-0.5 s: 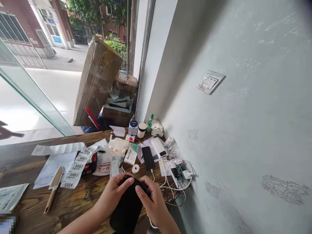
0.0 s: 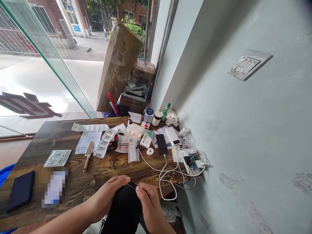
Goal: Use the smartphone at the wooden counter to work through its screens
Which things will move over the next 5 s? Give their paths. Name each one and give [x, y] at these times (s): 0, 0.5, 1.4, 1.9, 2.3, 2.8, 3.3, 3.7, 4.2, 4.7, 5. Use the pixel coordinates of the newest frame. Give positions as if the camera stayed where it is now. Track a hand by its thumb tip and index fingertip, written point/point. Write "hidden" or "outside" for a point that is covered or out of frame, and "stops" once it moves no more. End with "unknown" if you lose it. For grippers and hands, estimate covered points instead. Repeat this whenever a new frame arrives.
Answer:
black phone in a case: [124, 211] [115, 210] [110, 215] [116, 201] [117, 198] [129, 192] [130, 187] [155, 160] hidden hidden hidden
black power bank with white cable: [161, 144] [161, 144] [161, 144] [161, 144] [161, 144] [161, 144] [161, 144] [161, 141] [177, 150] [162, 140] [161, 142]
left hand: [130, 178]/[127, 180] [114, 183]/[120, 186] [88, 233]/[104, 232] [113, 183]/[110, 171] [117, 170]/[123, 175] [130, 172]/[129, 180] [124, 181]/[130, 182] [150, 153]/[152, 153] unknown
right hand: [139, 189]/[139, 199] [128, 185]/[136, 194] [127, 206]/[120, 193] [133, 182]/[132, 171] [129, 172]/[130, 182] [137, 180]/[137, 187] [138, 172]/[138, 182] [162, 147]/[166, 144] [170, 153]/[177, 154] [158, 145]/[164, 143] [137, 153]/[144, 149]

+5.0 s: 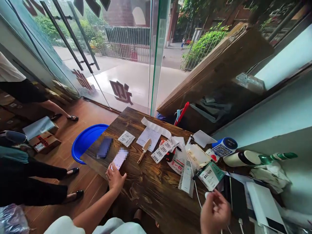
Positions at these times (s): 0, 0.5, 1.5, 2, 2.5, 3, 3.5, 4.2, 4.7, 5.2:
smartphone with pale lit screen: [118, 161] [105, 161] [35, 154] [38, 155] [38, 158] [37, 158] [41, 157] [42, 156] [36, 156] [36, 156]
left hand: [125, 171]/[115, 162] [101, 174]/[108, 158] [15, 174]/[61, 142] [24, 167]/[60, 145] [19, 174]/[60, 148] [29, 170]/[61, 150] [29, 170]/[63, 150] [29, 167]/[65, 148] [24, 168]/[63, 148] [23, 167]/[61, 147]
right hand: [205, 191]/[210, 189] [116, 159]/[118, 157] [29, 149]/[63, 129] unknown

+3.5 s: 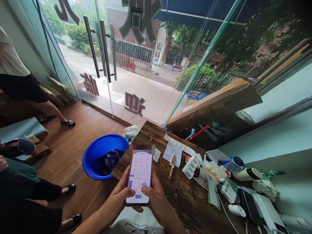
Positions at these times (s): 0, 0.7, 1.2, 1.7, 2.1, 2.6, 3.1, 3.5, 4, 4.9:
smartphone with pale lit screen: [140, 176] [140, 176] [141, 176] [141, 175] [142, 174] [142, 173] [142, 172] [142, 172] [143, 174] [141, 168]
left hand: [134, 191]/[125, 167] [133, 187]/[130, 165] [134, 188]/[131, 165] [137, 188]/[131, 164] [139, 186]/[132, 164] [135, 180]/[136, 162] [138, 178]/[134, 162] [138, 180]/[133, 164] [136, 180]/[135, 165] [132, 171]/[129, 159]
right hand: [141, 186]/[142, 166] [147, 184]/[143, 165] [147, 184]/[143, 164] [143, 186]/[143, 166] [142, 183]/[143, 166] [145, 184]/[144, 164] [143, 180]/[144, 164] [152, 165]/[144, 164] [156, 162]/[146, 162] [149, 180]/[146, 162]

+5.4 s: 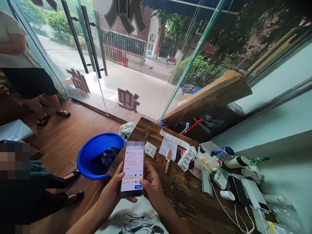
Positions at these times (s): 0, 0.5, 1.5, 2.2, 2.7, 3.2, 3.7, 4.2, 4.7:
smartphone with pale lit screen: [133, 169] [133, 169] [134, 171] [134, 172] [134, 172] [134, 173] [135, 174] stops
left hand: [126, 172]/[124, 159] [125, 172]/[126, 158] [127, 174]/[127, 159] [126, 173]/[125, 159] [127, 174]/[125, 159] [126, 178]/[126, 160] [128, 199]/[122, 163] [122, 201]/[123, 163] [121, 200]/[124, 163]
right hand: [140, 179]/[137, 164] [143, 179]/[137, 163] [142, 173]/[137, 165] [144, 184]/[146, 163] [140, 189]/[146, 164] [146, 189]/[147, 165] [146, 190]/[147, 166] [141, 206]/[138, 185] [140, 204]/[134, 178]

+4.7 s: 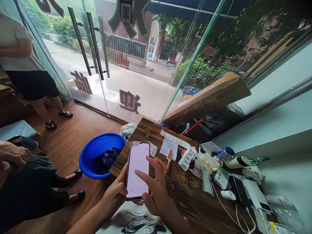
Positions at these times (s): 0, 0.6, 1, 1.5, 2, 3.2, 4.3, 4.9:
left hand: [125, 193]/[127, 160] [124, 195]/[127, 160] [131, 196]/[125, 162] [127, 199]/[127, 161] [127, 198]/[126, 161] [125, 193]/[124, 160] [126, 193]/[127, 159] [128, 190]/[126, 161]
right hand: [144, 194]/[137, 172] [140, 192]/[134, 169] [145, 193]/[139, 170] [141, 185]/[136, 167] [140, 192]/[135, 173] [143, 187]/[148, 159] [157, 158]/[157, 170] [149, 151]/[143, 152]

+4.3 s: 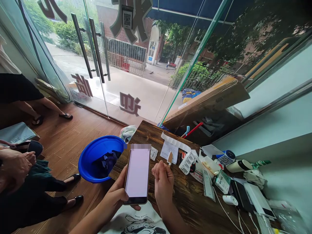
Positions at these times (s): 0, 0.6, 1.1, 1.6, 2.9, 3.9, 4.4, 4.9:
smartphone with pale lit screen: [138, 174] [138, 175] [137, 175] [138, 176] [144, 177] [151, 166] stops
dark blue smartphone: hidden hidden hidden hidden [134, 159] [137, 168] [138, 171] [138, 179]
left hand: [126, 198]/[127, 163] [128, 196]/[126, 165] [127, 195]/[129, 164] [128, 195]/[130, 164] [139, 182]/[135, 166] [140, 179]/[129, 162] [138, 189]/[130, 163] [136, 188]/[133, 169]
right hand: [157, 162]/[158, 174] [150, 155]/[143, 156] [143, 172]/[138, 163] [145, 170]/[139, 167] [154, 170]/[143, 166] [145, 161]/[139, 162] [143, 166]/[141, 162] [149, 172]/[143, 167]

